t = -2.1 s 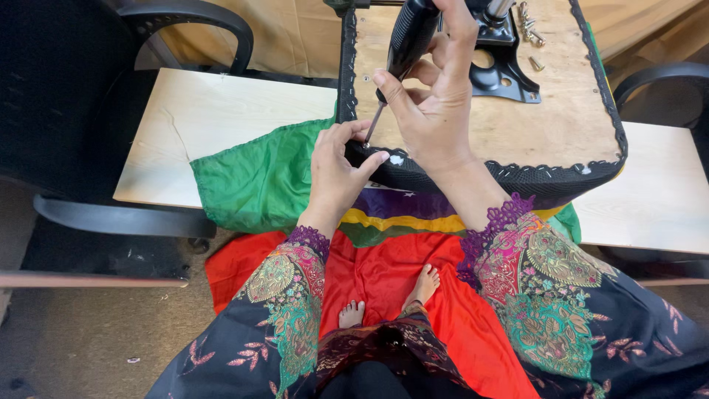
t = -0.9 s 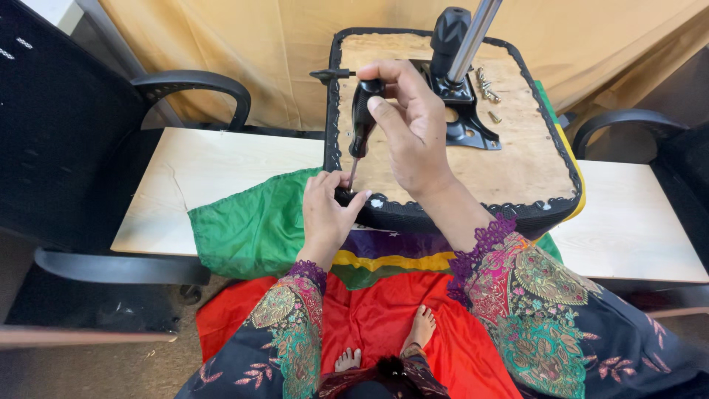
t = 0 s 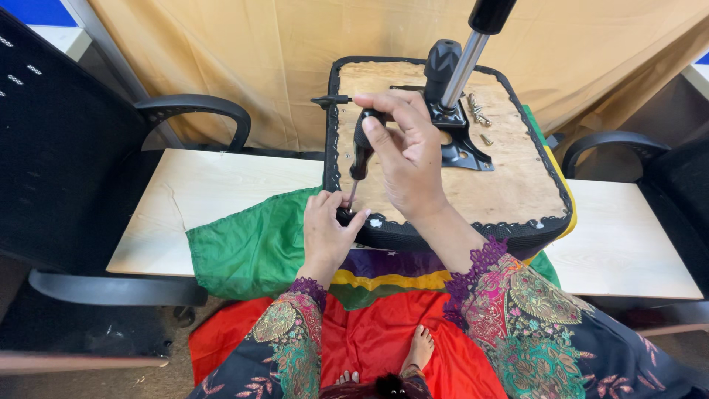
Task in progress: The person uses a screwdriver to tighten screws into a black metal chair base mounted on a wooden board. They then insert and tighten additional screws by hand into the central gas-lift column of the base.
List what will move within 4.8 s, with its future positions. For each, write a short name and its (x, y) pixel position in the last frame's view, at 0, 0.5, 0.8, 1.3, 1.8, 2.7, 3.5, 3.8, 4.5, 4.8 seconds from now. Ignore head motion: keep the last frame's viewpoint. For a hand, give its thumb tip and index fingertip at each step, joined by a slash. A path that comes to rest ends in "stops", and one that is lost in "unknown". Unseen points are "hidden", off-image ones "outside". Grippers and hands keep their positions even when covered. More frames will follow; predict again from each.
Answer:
right hand: (369, 124)/(361, 105) (364, 127)/(350, 111) (347, 134)/(348, 117) (359, 129)/(356, 116) (358, 133)/(355, 118) (371, 131)/(356, 117) (358, 135)/(351, 121) (366, 129)/(350, 116) (355, 139)/(356, 124) (376, 132)/(363, 118)

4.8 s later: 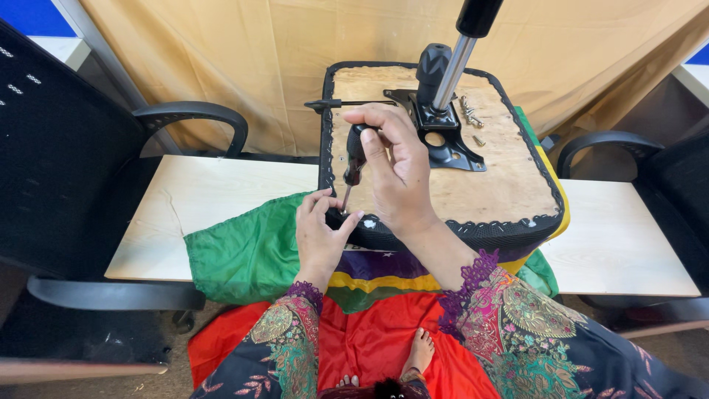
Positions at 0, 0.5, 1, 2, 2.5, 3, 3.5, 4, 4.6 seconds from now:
right hand: (365, 135)/(352, 122) (357, 140)/(341, 127) (359, 144)/(344, 132) (362, 138)/(347, 124) (358, 140)/(345, 124) (348, 148)/(339, 137) (338, 147)/(335, 132) (339, 146)/(336, 131) (345, 144)/(340, 127)

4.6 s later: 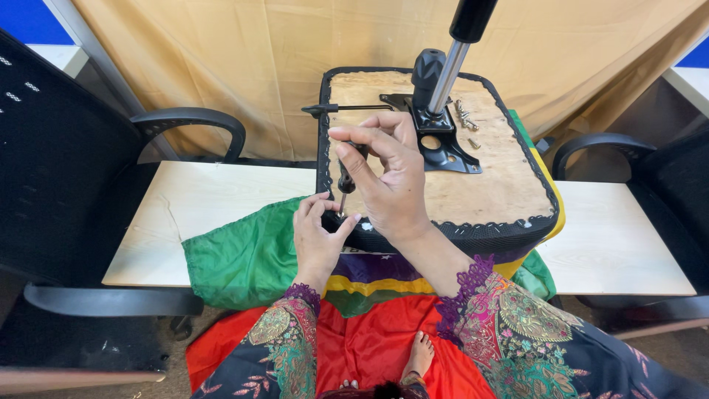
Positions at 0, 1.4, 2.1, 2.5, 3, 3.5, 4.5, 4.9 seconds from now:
right hand: (341, 147)/(336, 131) (358, 143)/(345, 129) (344, 150)/(343, 133) (352, 149)/(343, 135) (342, 155)/(337, 137) (342, 159)/(333, 143) (353, 150)/(340, 133) (353, 150)/(343, 130)

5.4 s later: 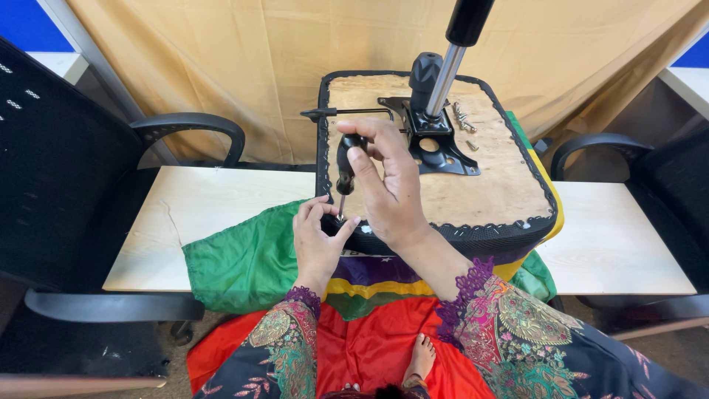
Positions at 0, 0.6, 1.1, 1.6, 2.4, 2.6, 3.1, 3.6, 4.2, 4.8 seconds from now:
right hand: (353, 151)/(342, 131) (353, 151)/(338, 138) (353, 150)/(338, 137) (356, 147)/(341, 131) (337, 155)/(330, 137) (357, 150)/(342, 134) (358, 150)/(346, 128) (359, 155)/(353, 129) (354, 155)/(343, 132) (346, 153)/(341, 132)

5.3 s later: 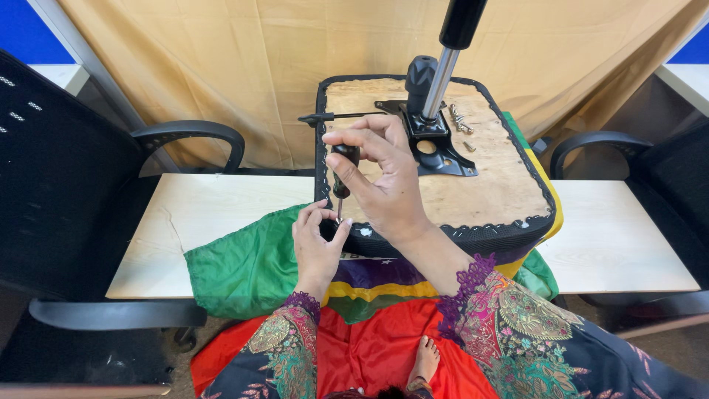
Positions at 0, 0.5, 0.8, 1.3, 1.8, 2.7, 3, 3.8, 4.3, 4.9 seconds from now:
right hand: (332, 158)/(331, 140) (338, 154)/(337, 138) (349, 149)/(336, 133) (348, 153)/(337, 132) (350, 154)/(336, 136) (344, 156)/(336, 142) (350, 155)/(340, 140) (344, 158)/(337, 142) (338, 159)/(332, 141) (345, 157)/(331, 142)

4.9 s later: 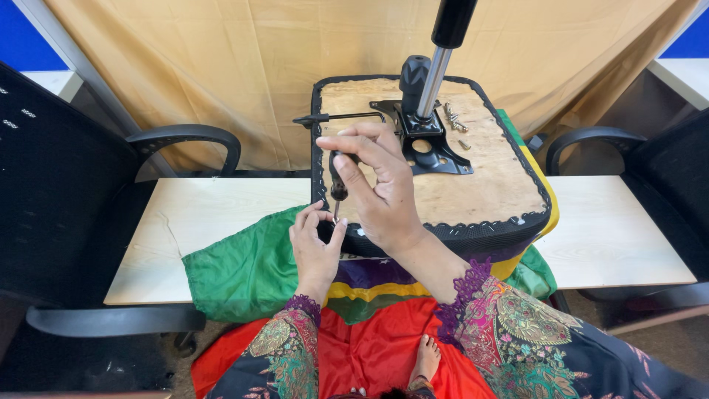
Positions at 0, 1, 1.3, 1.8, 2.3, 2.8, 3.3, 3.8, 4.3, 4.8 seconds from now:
right hand: (338, 158)/(324, 144) (333, 166)/(329, 149) (346, 160)/(331, 144) (344, 152)/(331, 140) (352, 155)/(338, 142) (352, 152)/(340, 138) (354, 159)/(339, 146) (352, 157)/(338, 139) (342, 155)/(327, 142) (342, 154)/(327, 141)

